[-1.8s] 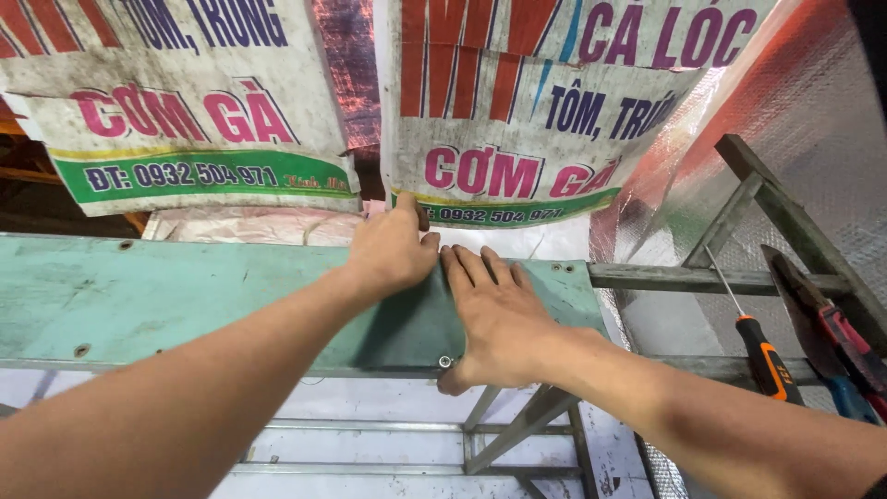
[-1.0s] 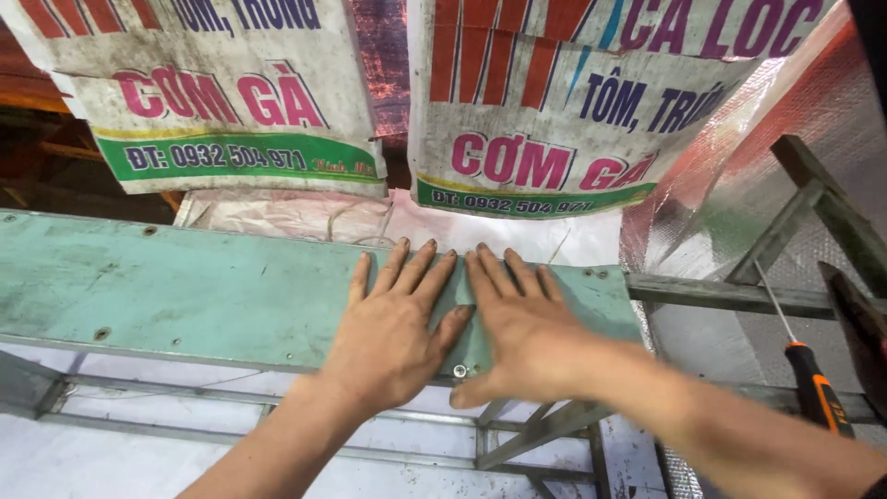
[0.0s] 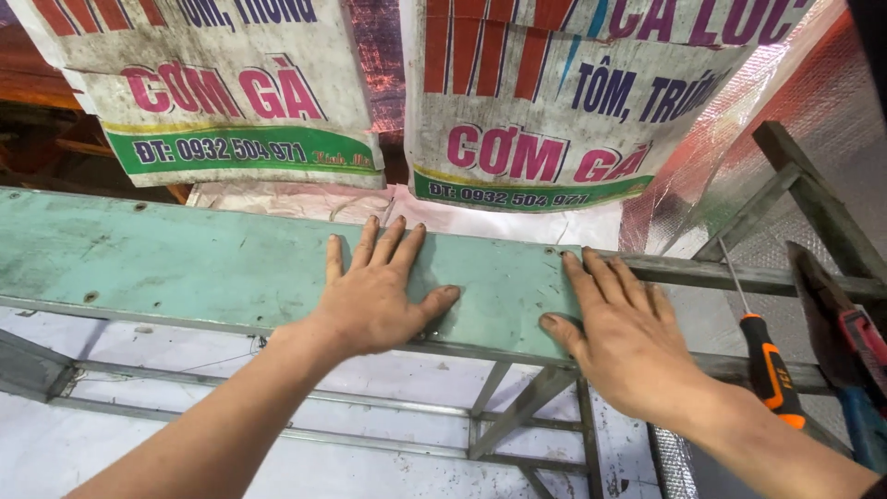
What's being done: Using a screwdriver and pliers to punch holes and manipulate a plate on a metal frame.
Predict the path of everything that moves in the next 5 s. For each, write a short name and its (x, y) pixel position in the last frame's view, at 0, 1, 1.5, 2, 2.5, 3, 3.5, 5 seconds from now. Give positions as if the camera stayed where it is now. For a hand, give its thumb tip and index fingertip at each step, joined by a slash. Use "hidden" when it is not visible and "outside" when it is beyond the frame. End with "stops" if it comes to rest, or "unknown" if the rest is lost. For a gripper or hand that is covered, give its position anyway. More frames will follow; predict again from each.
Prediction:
long green metal plate: (270, 274) (275, 277) (229, 276) (204, 275) (226, 270) (212, 268) (214, 265) (187, 304)
left hand: (459, 286)/(419, 223) (507, 417)/(493, 303) (500, 417)/(486, 295) (495, 366)/(482, 278) (489, 363)/(486, 271) (491, 356)/(484, 268) (490, 360)/(490, 276) (386, 291)/(361, 239)
right hand: (546, 317)/(570, 252) (547, 323)/(569, 249) (388, 205)/(416, 221) (372, 215)/(428, 228) (364, 204)/(423, 224) (362, 203)/(415, 207) (359, 196)/(414, 227) (437, 360)/(450, 266)

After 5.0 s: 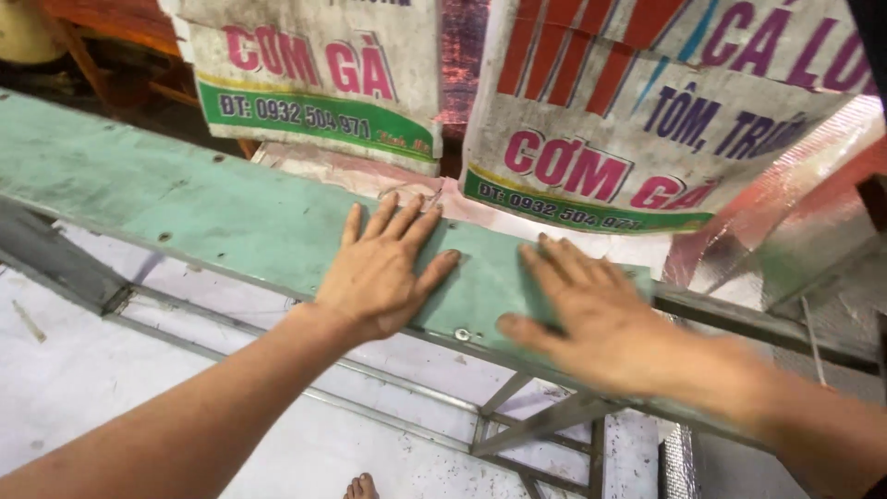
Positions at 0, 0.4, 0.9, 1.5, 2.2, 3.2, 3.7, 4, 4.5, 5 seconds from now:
long green metal plate: (284, 229) (310, 202) (347, 222) (352, 238) (287, 211) (345, 220) (356, 222) (356, 223) (356, 218) (346, 216)
red and black pliers: outside outside outside outside outside outside outside (885, 371) (656, 265) (576, 197)
left hand: (459, 254)/(439, 205) (464, 232)/(447, 187) (545, 274)/(525, 217) (472, 286)/(454, 226) (446, 268)/(381, 311) (518, 264)/(482, 299) (516, 278)/(501, 297) (527, 284)/(515, 296) (569, 304)/(547, 322) (567, 305)/(543, 325)
right hand: (498, 327)/(520, 246) (548, 356)/(579, 248) (579, 402)/(590, 300) (601, 351)/(614, 248) (496, 217)/(499, 203) unknown

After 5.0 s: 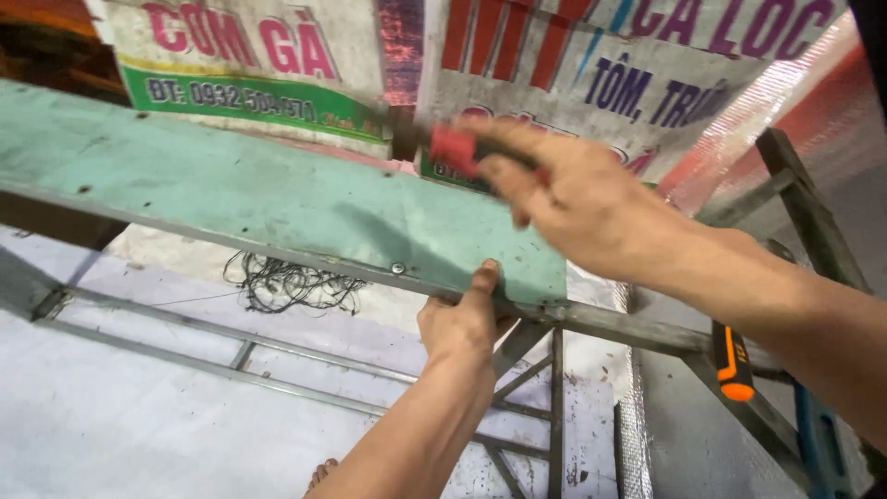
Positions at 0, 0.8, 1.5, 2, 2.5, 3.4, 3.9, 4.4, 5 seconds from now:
long green metal plate: (249, 191) (256, 192) (245, 191) (241, 194) (257, 199) (283, 206) (276, 205) (282, 211) (286, 215)
red and black pliers: (455, 148) (579, 247) (474, 315) (471, 306) (570, 316) (601, 311) (634, 301) (613, 333) (600, 362)
left hand: (489, 269)/(472, 292) (456, 234)/(464, 265) (356, 207)/(341, 241) (359, 209)/(339, 244) (350, 209)/(338, 240) (485, 262)/(463, 287) (484, 261)/(454, 290) (483, 259)/(437, 288) (480, 255)/(438, 289)
right hand: (486, 237)/(446, 206) (577, 335)/(529, 350) (480, 352)/(487, 403) (484, 339)/(481, 384) (557, 338)/(532, 366) (602, 316)/(550, 372) (630, 306)/(584, 366) (607, 364)/(589, 421) (599, 387)/(579, 418)

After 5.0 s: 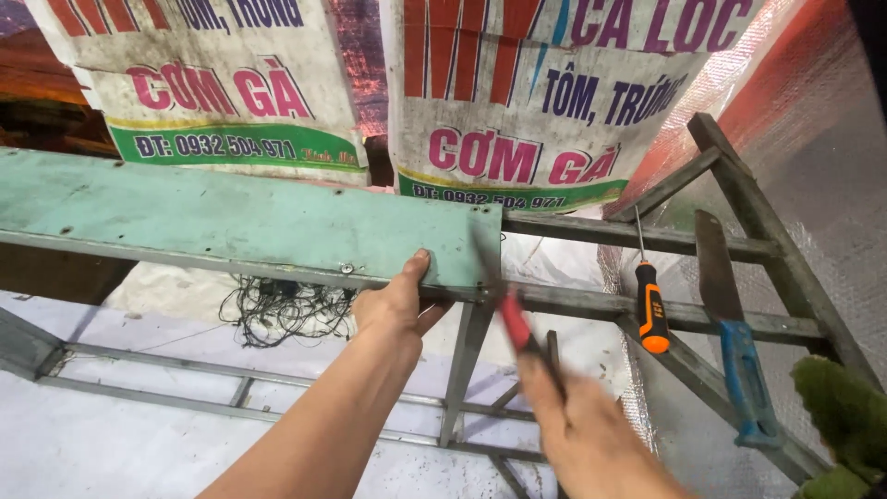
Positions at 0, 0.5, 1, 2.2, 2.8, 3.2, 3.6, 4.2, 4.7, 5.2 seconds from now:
long green metal plate: (236, 225) (252, 223) (260, 221) (241, 224) (167, 212) (180, 216) (174, 216) (179, 222) (148, 198) (129, 212)
red and black pliers: (516, 322) (561, 285) (593, 264) (640, 249) stops
left hand: (425, 249)/(396, 287) (454, 232)/(449, 256) (476, 250)/(468, 275) (477, 243)/(459, 283) (304, 279)/(300, 270) (320, 321)/(297, 234) (179, 309)/(196, 308) (157, 273)/(198, 267) (146, 260)/(186, 248) (144, 258)/(170, 260)
right hand: (532, 352)/(525, 386) (536, 332)/(541, 381) (563, 326)/(567, 351) (662, 262)/(648, 240) (505, 219)/(497, 232) (493, 209)/(528, 206) (308, 195)/(340, 176) (313, 184)/(345, 190) (276, 168)/(322, 176) (293, 155)/(316, 131)

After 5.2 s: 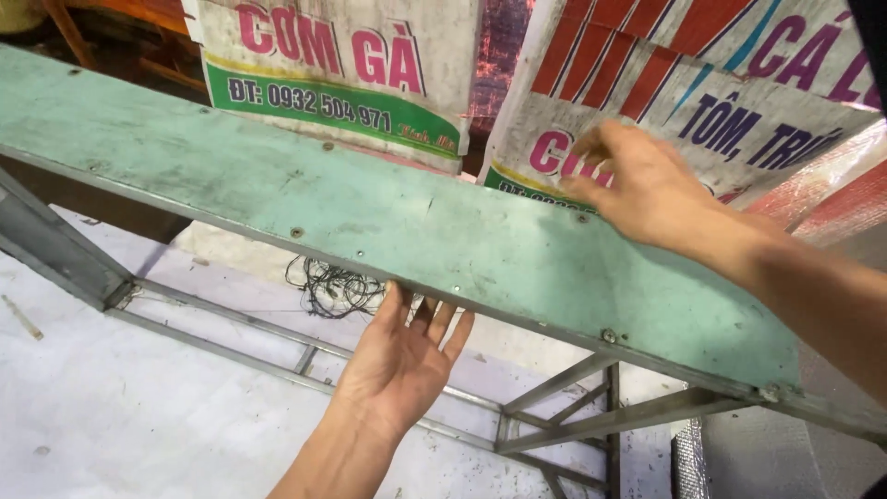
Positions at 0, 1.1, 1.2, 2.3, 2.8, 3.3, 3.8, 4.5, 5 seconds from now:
long green metal plate: (381, 222) (445, 222) (456, 215) (477, 231) (477, 240) (457, 234) (438, 228) (424, 236) (417, 233)
orange and black screwdriver: outside outside outside outside outside (820, 394) (754, 356) (753, 320) (759, 347)
left hand: (392, 276)/(414, 281) (674, 255)/(620, 244) (677, 255)/(614, 252) (679, 256)/(633, 247) (677, 260)/(630, 245) (684, 256)/(629, 247) (673, 253)/(615, 256) (635, 291)/(637, 227) (594, 287)/(604, 247)
right hand: (565, 188)/(582, 161) (644, 382)/(700, 320) (632, 385)/(709, 318) outside outside/(812, 378) (779, 403)/(733, 383) (743, 353)/(720, 352) (726, 309)/(731, 324) (737, 338)/(728, 335)

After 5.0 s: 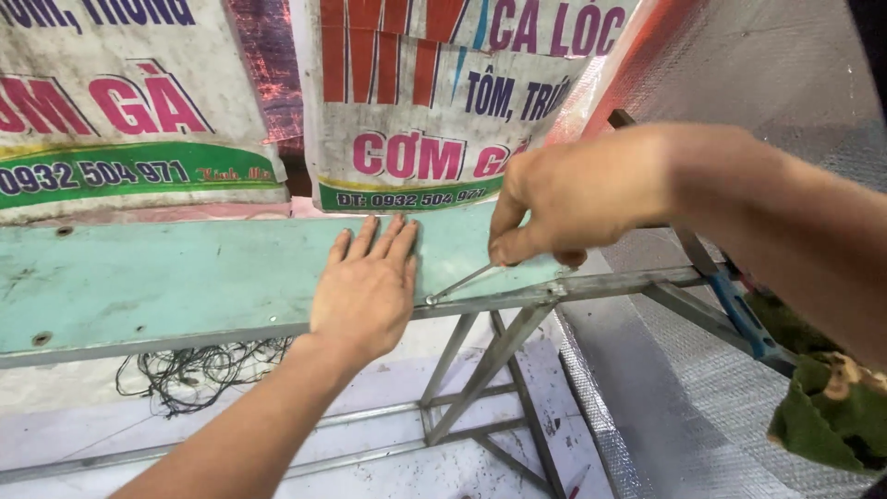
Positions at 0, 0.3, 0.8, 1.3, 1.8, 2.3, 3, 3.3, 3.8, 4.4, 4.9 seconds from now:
long green metal plate: (222, 280) (219, 281) (222, 279) (216, 279) (217, 276) (205, 282) (193, 293) (195, 292) (194, 294) (196, 293) (196, 284)
orange and black screwdriver: (499, 262) (511, 280) (496, 288) (508, 268) (537, 276) (583, 293) (586, 288) (563, 284) (557, 293) (530, 275) (507, 269)
left hand: (415, 263)/(414, 225) (414, 261)/(412, 222) (414, 261)/(411, 222) (412, 262)/(410, 222) (393, 285)/(385, 250) (394, 358)/(395, 283) (392, 373)/(396, 284) (391, 375)/(396, 286) (391, 377)/(396, 286) (397, 378)/(397, 285) (400, 377)/(398, 283)
right hand: (496, 261)/(500, 261) (502, 258)/(520, 274) (501, 273)/(497, 277) (531, 255)/(489, 216) (518, 238)/(518, 261) (540, 245)/(539, 252) (535, 234)/(546, 246) (523, 237)/(528, 242) (522, 239)/(527, 249) (514, 244)/(496, 240) (505, 241)/(479, 238)

